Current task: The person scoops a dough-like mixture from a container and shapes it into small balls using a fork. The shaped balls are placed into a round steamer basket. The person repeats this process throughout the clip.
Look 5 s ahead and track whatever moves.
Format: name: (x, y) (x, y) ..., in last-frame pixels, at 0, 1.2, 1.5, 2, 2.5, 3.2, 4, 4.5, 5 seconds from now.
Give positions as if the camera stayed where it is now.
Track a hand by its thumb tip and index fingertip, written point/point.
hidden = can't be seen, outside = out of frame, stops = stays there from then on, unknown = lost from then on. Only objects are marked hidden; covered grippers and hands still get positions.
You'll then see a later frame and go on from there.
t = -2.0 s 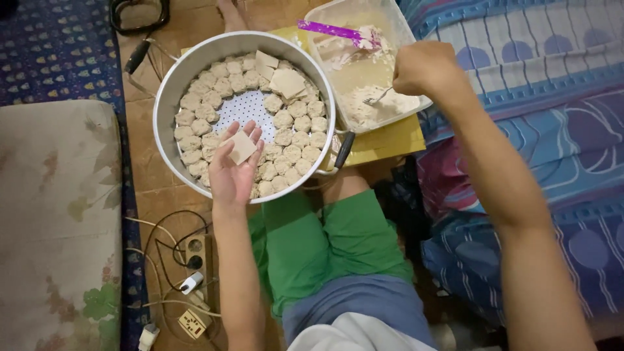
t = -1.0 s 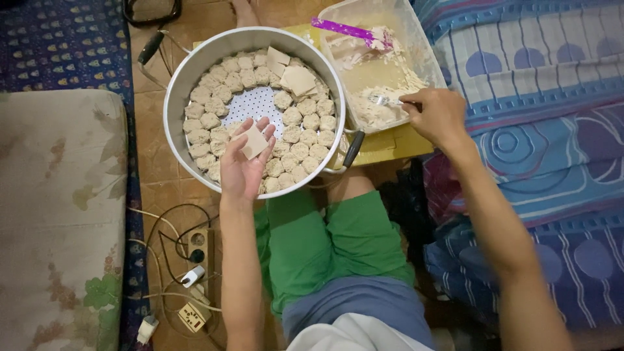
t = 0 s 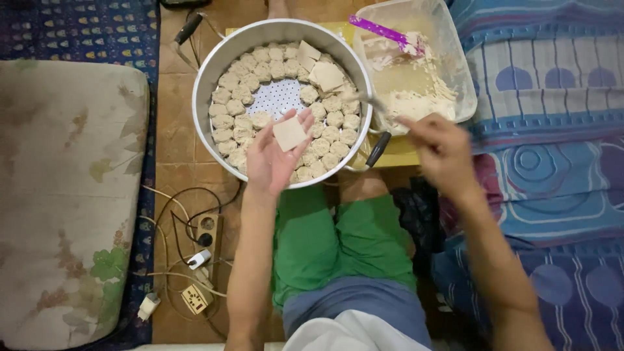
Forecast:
metal fork: (382, 109) (432, 99) (420, 97) (419, 97) (420, 90) (343, 140) (360, 140) (355, 143) (354, 141)
square dumpling wrapper with filling: (290, 134) (291, 132) (292, 133) (294, 133) (294, 133) (318, 137) (310, 130) (314, 130) (315, 134)
left hand: (272, 125)/(292, 110) (286, 123)/(291, 111) (288, 128)/(293, 113) (292, 129)/(295, 112) (282, 123)/(295, 110) (303, 126)/(319, 111) (300, 123)/(303, 101) (311, 128)/(313, 102) (314, 139)/(317, 103)
right hand: (413, 135)/(398, 122) (453, 104)/(444, 109) (457, 97)/(449, 95) (431, 94)/(429, 97) (431, 100)/(428, 89) (381, 164)/(358, 150) (398, 159)/(373, 146) (395, 160)/(367, 149) (393, 158)/(366, 147)

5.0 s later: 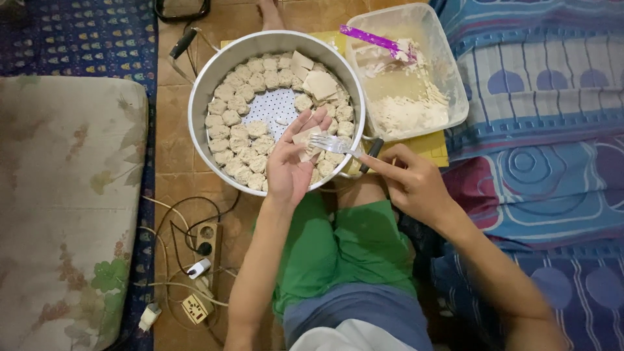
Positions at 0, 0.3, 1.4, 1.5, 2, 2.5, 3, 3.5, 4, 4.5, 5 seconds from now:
metal fork: (346, 149) (344, 152) (412, 105) (413, 105) (415, 106) (404, 97) (341, 153) (357, 146) (426, 106) (417, 99) (409, 90)
left hand: (308, 148)/(310, 112) (311, 142)/(310, 111) (300, 138)/(298, 116) (299, 137)/(297, 117) (299, 143)/(296, 119) (287, 130)/(296, 114) (308, 136)/(309, 112) (299, 130)/(297, 107) (300, 139)/(297, 115) (302, 134)/(301, 120) (297, 134)/(302, 120)
right hand: (386, 164)/(359, 155) (390, 167)/(360, 160) (449, 100)/(441, 107) (442, 103)/(441, 110) (425, 110)/(420, 106) (415, 107)/(409, 96) (379, 171)/(355, 161) (401, 162)/(374, 153) (442, 107)/(442, 111) (451, 95)/(446, 98) (422, 93)/(418, 100)

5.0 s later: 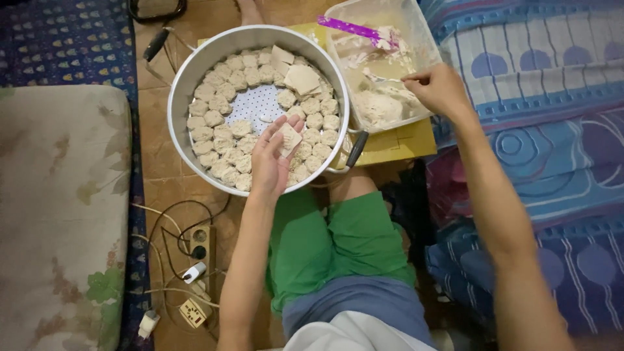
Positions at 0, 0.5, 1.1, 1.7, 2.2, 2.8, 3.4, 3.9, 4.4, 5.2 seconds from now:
metal fork: (393, 80) (329, 135) (340, 144) (352, 134) (397, 94) (385, 95) (390, 94) (388, 91) (336, 131) (379, 82)
left hand: (281, 132)/(285, 117) (273, 131)/(288, 115) (282, 134)/(278, 110) (278, 130)/(278, 107) (272, 127)/(271, 110) (279, 132)/(276, 112) (282, 138)/(277, 115) (281, 137)/(276, 114) (278, 126)/(294, 110) (277, 132)/(280, 114)
right hand: (405, 82)/(403, 89) (366, 146)/(343, 140) (381, 158)/(355, 151) (392, 152)/(368, 141) (425, 89)/(413, 92) (414, 97)/(408, 98) (400, 100)/(394, 93) (398, 98)/(393, 91) (373, 143)/(353, 135) (396, 101)/(386, 87)

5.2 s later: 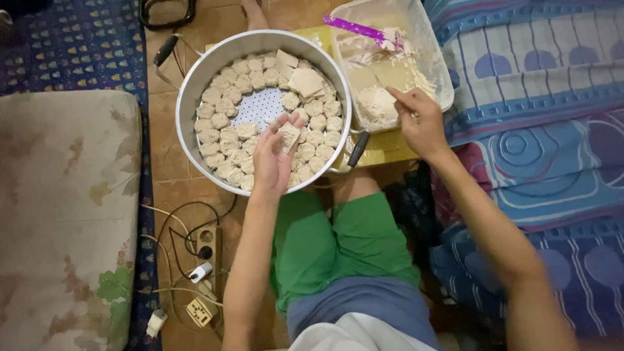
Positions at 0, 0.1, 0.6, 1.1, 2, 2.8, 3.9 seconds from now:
metal fork: (381, 85) (375, 86) (396, 95) (401, 112) (401, 109) (373, 107) (337, 144)
clear plastic container of dough mixture: (390, 61) (390, 61) (399, 82) stops
right hand: (399, 103)/(388, 89) (396, 107)/(385, 93) (414, 117)/(406, 101) (428, 107)/(427, 115) (411, 114)/(406, 107) (396, 125)/(386, 117) (377, 152)/(350, 146)

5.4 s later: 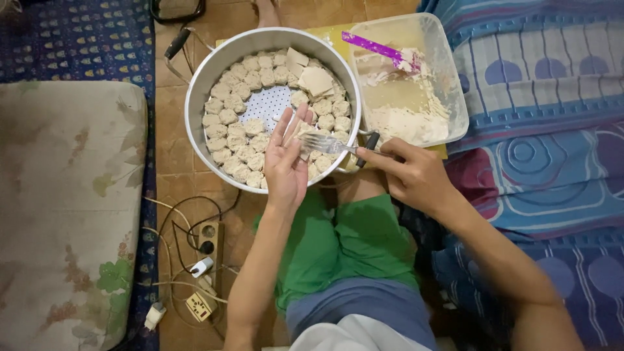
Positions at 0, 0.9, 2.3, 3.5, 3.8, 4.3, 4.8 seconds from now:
metal fork: (341, 146) (339, 147) (341, 151) (410, 111) (412, 109) (412, 112) (411, 98)
square dumpling wrapper with filling: (305, 138) (305, 137) (302, 132) (290, 134) (293, 135) (293, 135) (298, 136)
left hand: (300, 139)/(289, 108) (297, 132)/(288, 106) (290, 126)/(294, 116) (290, 130)/(287, 117) (291, 131)/(290, 116) (281, 125)/(293, 113) (286, 127)/(299, 115)
right hand: (391, 156)/(356, 149) (389, 159)/(356, 152) (380, 170)/(354, 157) (427, 105)/(431, 110) (427, 108)/(423, 107) (423, 117)/(420, 109) (425, 110)/(420, 99)

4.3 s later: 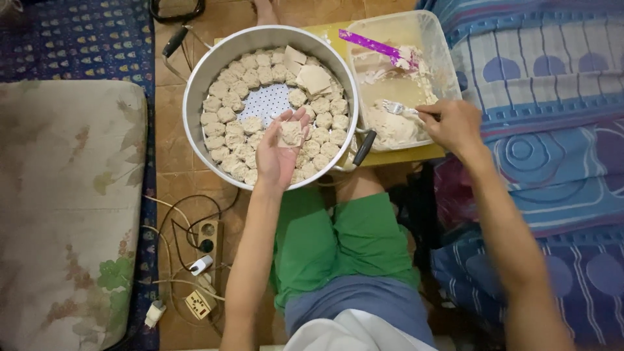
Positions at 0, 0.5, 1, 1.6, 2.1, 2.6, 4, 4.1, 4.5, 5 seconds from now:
metal fork: (409, 110) (408, 97) (344, 144) (342, 146) (336, 147) (337, 150) (332, 149) (332, 149) (329, 152) (408, 100)
square dumpling wrapper with filling: (290, 134) (295, 134) (314, 143) (304, 136) (303, 136) (300, 135) (297, 131) (295, 130) (301, 132) (279, 124)
left hand: (278, 124)/(291, 112) (283, 125)/(297, 114) (297, 132)/(318, 117) (296, 135)/(299, 113) (294, 135)/(298, 113) (293, 136)/(296, 116) (290, 129)/(290, 116) (286, 130)/(286, 116) (289, 132)/(290, 122) (277, 123)/(278, 111)
right hand: (421, 115)/(417, 107) (422, 109)/(417, 98) (386, 153)/(359, 149) (389, 157)/(361, 152) (378, 159)/(349, 155) (381, 164)/(350, 157) (376, 165)/(345, 156) (373, 165)/(346, 156) (371, 168)/(343, 158) (434, 120)/(415, 112)

